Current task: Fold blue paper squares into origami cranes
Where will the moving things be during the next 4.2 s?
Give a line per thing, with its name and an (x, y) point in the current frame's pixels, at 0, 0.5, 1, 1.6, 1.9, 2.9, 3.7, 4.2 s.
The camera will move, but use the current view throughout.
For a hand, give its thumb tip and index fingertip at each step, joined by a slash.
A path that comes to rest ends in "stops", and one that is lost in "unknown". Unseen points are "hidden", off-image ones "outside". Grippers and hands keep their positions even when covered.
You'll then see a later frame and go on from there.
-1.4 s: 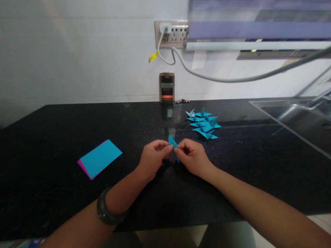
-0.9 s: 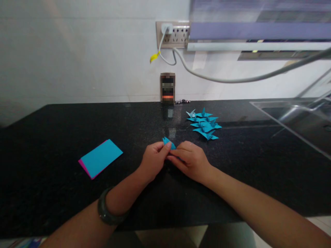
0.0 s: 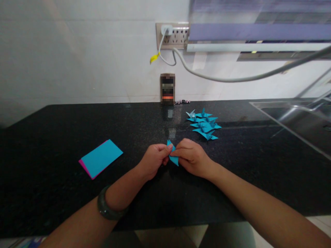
right hand: (177, 155)/(169, 157) (176, 156)/(169, 159) (174, 159)/(170, 164) (170, 155)/(177, 156) (170, 154)/(178, 151) (168, 162)/(176, 164) (172, 151)/(177, 163) (174, 154)/(171, 161)

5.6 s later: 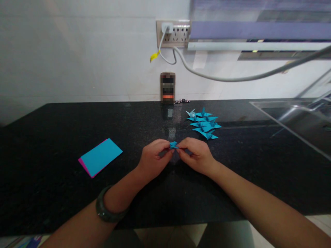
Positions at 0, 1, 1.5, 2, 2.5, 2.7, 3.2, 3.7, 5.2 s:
left hand: (172, 150)/(174, 151) (171, 150)/(173, 151) (171, 149)/(174, 150) (175, 151)/(175, 151) (176, 150)/(173, 143) (177, 150)/(174, 148) (176, 149)/(173, 150) (179, 155)/(173, 157) (174, 153)/(172, 160)
right hand: (180, 150)/(176, 151) (180, 148)/(179, 148) (179, 150)/(176, 150) (177, 150)/(176, 151) (175, 148)/(178, 152) (174, 150)/(179, 153) (175, 147)/(178, 154) (172, 152)/(178, 154) (176, 150)/(177, 148)

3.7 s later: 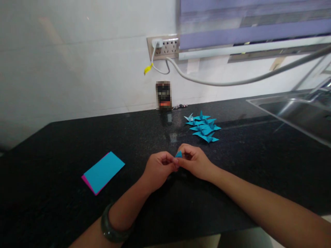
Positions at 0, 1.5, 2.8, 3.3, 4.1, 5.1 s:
partly folded blue paper crane: (178, 156) (175, 153) (173, 151) (175, 153) (177, 155) (173, 152)
left hand: (181, 163)/(175, 165) (176, 160)/(175, 168) (177, 154)/(178, 161) (177, 155)/(178, 163) (174, 155)/(175, 153) (174, 153)/(169, 145)
right hand: (174, 160)/(180, 161) (177, 158)/(179, 156) (179, 160)/(176, 161) (175, 156)/(179, 162) (177, 154)/(179, 154) (177, 152)/(180, 154)

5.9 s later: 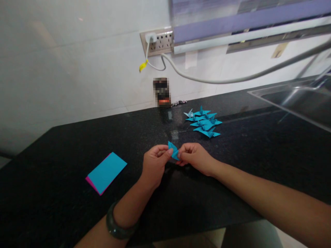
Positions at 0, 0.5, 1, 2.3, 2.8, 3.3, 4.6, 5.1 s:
left hand: (174, 150)/(170, 149) (175, 151)/(172, 151) (178, 155)/(174, 145) (177, 154)/(179, 159) (176, 153)/(176, 162) (174, 153)/(174, 161) (175, 150)/(173, 153) (175, 150)/(174, 154)
right hand: (175, 157)/(179, 158) (174, 153)/(176, 154) (178, 146)/(183, 150) (177, 155)/(182, 157) (176, 158)/(182, 160) (178, 154)/(180, 157) (179, 150)/(176, 152) (179, 149)/(179, 155)

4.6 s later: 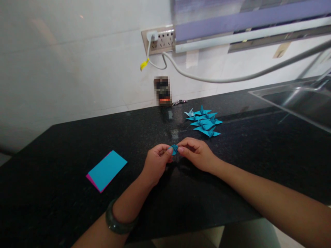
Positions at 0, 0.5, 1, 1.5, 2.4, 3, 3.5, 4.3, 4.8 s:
partly folded blue paper crane: (174, 149) (175, 149) (178, 147) (180, 149) (180, 151) (176, 152) (177, 155) (175, 158) (175, 157)
left hand: (175, 149)/(173, 152) (175, 149)/(174, 153) (180, 152)/(175, 153) (181, 153)/(173, 151) (182, 154)/(178, 146) (178, 153)/(177, 150) (179, 152)/(177, 154) (178, 150)/(179, 156) (178, 149)/(179, 156)
right hand: (179, 149)/(176, 150) (179, 148)/(179, 154) (180, 144)/(182, 149) (179, 143)/(182, 147) (177, 146)/(185, 151) (180, 150)/(179, 151) (182, 153)/(179, 152) (180, 153)/(180, 155) (179, 152)/(179, 155)

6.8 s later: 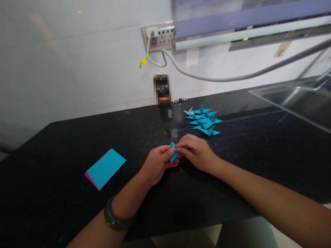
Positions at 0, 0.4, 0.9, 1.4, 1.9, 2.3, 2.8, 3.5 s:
right hand: (179, 148)/(176, 150) (179, 147)/(176, 150) (178, 150)/(175, 150) (179, 148)/(179, 152) (179, 152)/(181, 155) (179, 153)/(181, 156) (176, 153)/(174, 149) (178, 149)/(176, 150)

